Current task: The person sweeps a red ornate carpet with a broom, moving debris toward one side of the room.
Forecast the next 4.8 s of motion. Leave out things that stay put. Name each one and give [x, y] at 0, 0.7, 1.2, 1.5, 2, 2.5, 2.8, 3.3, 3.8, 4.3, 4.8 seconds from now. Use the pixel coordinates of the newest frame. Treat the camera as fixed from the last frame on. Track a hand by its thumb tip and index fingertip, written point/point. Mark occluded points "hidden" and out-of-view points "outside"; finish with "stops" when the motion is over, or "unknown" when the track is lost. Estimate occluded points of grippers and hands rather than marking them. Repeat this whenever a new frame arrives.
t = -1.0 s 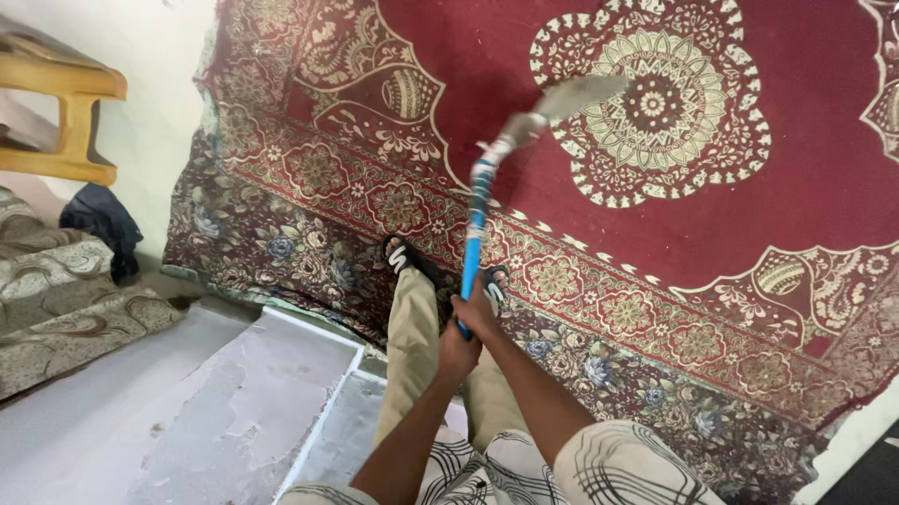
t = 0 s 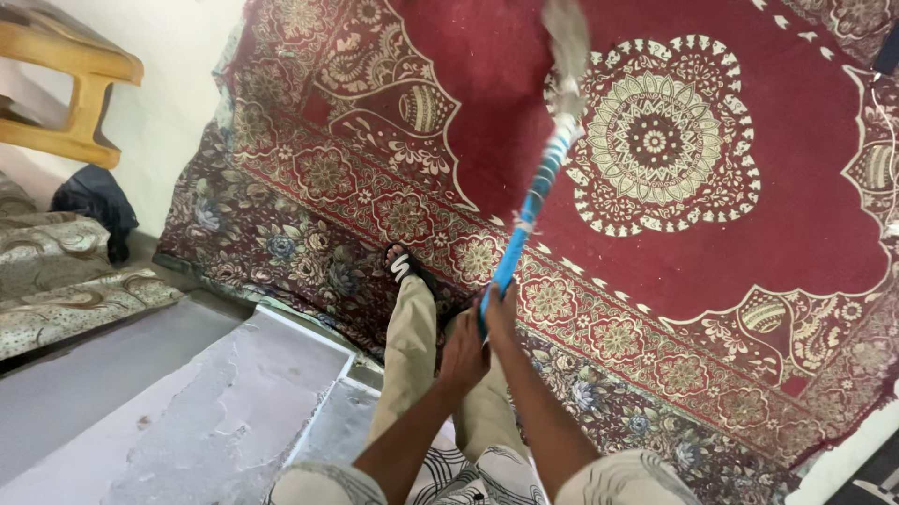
blue-handled grass broom: [549, 166] [438, 152] [460, 93] [601, 90] [541, 87] [404, 58] [411, 55] outside [611, 39] [426, 94] [522, 12]
left hand: [485, 340]/[474, 303] [478, 298]/[469, 285] [457, 316]/[425, 273] [476, 280]/[469, 237] [509, 224]/[492, 199] [485, 200]/[453, 190] [507, 224]/[463, 204] [540, 232]/[506, 191] [578, 179]/[575, 161] [522, 221]/[490, 215] [577, 253]/[534, 216]
right hand: [490, 283]/[500, 273] [442, 256]/[460, 234] [429, 244]/[461, 218] [493, 215]/[529, 204] [497, 181]/[511, 172] [438, 179]/[457, 145] [455, 190]/[470, 151] [520, 158]/[555, 139] [560, 133]/[579, 120] [469, 202]/[478, 160] [531, 177]/[550, 154]

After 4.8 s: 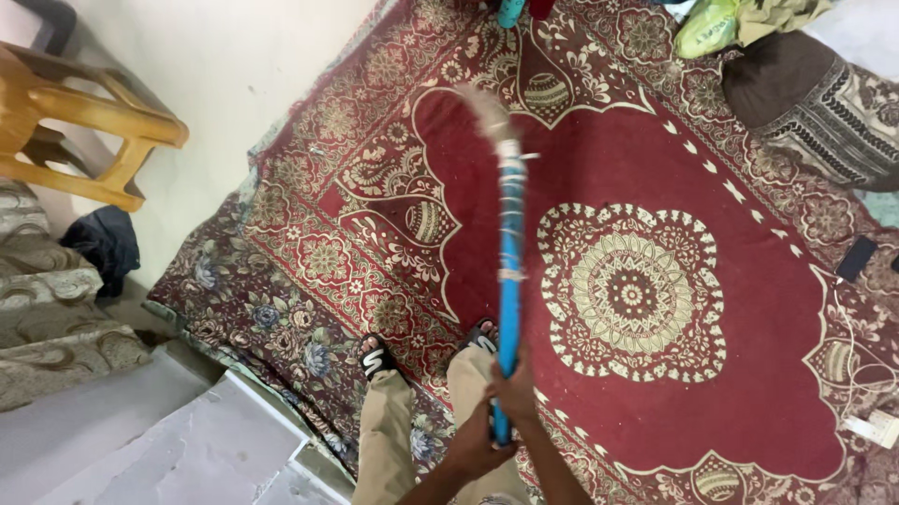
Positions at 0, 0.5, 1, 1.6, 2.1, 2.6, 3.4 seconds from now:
blue-handled grass broom: [511, 217] [728, 214] [602, 204] [404, 218] [441, 189] [412, 237] [326, 215]
left hand: [515, 450]/[488, 394] [484, 417]/[462, 382] [481, 412]/[462, 387] [463, 345]/[486, 352] [429, 369]/[447, 377] [398, 361]/[421, 379] [357, 368]/[383, 356]
right hand: [491, 361]/[515, 337] [639, 295]/[657, 293] [577, 285]/[579, 293] [450, 334]/[461, 327] [429, 354]/[439, 350] [398, 353]/[413, 352] [360, 356]/[374, 337]

